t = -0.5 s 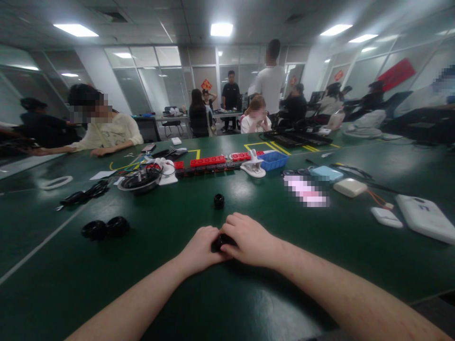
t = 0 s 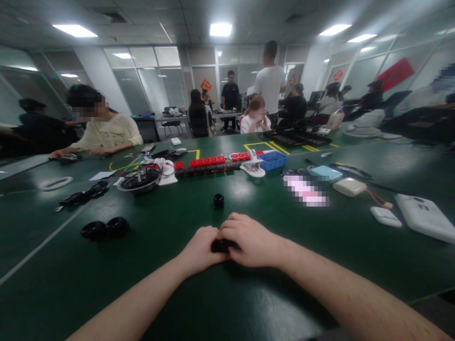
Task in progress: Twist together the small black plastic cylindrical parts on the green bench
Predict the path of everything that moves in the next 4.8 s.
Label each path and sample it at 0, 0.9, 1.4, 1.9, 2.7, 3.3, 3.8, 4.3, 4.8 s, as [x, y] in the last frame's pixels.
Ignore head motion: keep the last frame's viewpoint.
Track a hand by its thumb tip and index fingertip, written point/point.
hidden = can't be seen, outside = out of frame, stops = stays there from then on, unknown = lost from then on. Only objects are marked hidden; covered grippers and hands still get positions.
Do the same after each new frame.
right hand: [231, 250]/[221, 244] [231, 253]/[230, 257] [230, 246]/[233, 247] [219, 250]/[231, 235] [216, 259]/[223, 237] [222, 254]/[219, 242] [223, 253]/[220, 241] [225, 247]/[221, 237] [225, 246]/[222, 236]

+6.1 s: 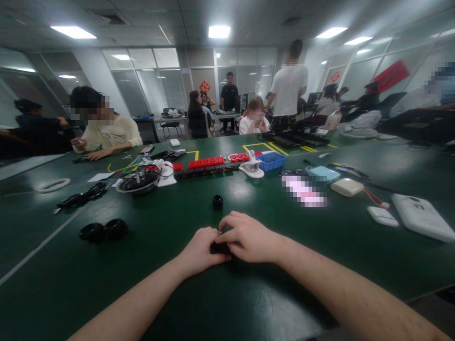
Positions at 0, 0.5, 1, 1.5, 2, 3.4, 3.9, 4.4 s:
right hand: [229, 244]/[215, 245] [229, 249]/[222, 254] [226, 238]/[230, 240] [219, 242]/[231, 234] [215, 252]/[227, 234] [226, 246]/[217, 238] [227, 247]/[217, 238] [230, 248]/[216, 251]

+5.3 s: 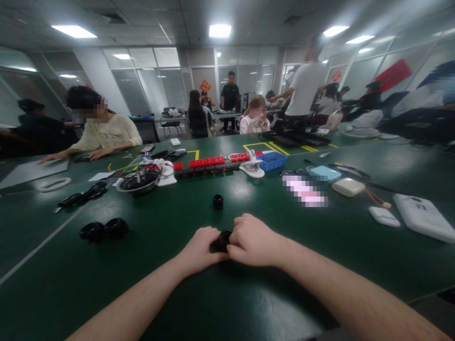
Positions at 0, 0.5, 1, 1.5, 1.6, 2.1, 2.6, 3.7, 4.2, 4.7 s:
right hand: [228, 248]/[240, 253] [219, 243]/[234, 239] [217, 245]/[233, 235] [212, 264]/[223, 241] [211, 264]/[221, 242] [223, 250]/[218, 249] [227, 246]/[221, 241] [222, 243]/[225, 235] [222, 246]/[225, 235] [228, 246]/[219, 243]

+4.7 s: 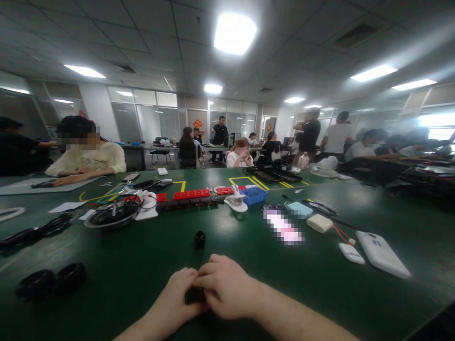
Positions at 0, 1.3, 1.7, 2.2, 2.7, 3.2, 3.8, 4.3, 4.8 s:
right hand: [206, 295]/[196, 291] [209, 289]/[217, 292] [197, 293]/[213, 278] [193, 310]/[207, 283] [195, 304]/[205, 283] [199, 298]/[204, 282] [200, 298]/[201, 276] [200, 299]/[202, 280] [207, 296]/[192, 290]

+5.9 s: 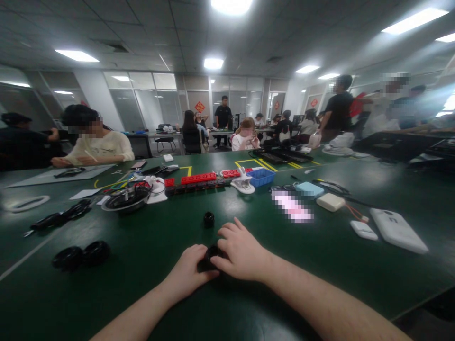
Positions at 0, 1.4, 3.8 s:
right hand: [213, 260]/[221, 252] [211, 271]/[205, 260] [211, 270]/[205, 257]

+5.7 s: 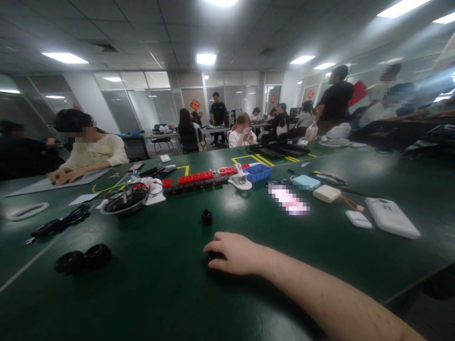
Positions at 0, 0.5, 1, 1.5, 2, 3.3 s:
right hand: [210, 267]/[204, 253] [210, 267]/[204, 253] [210, 267]/[204, 253] [211, 263]/[206, 249] [209, 264]/[207, 250] [207, 252]/[217, 244]

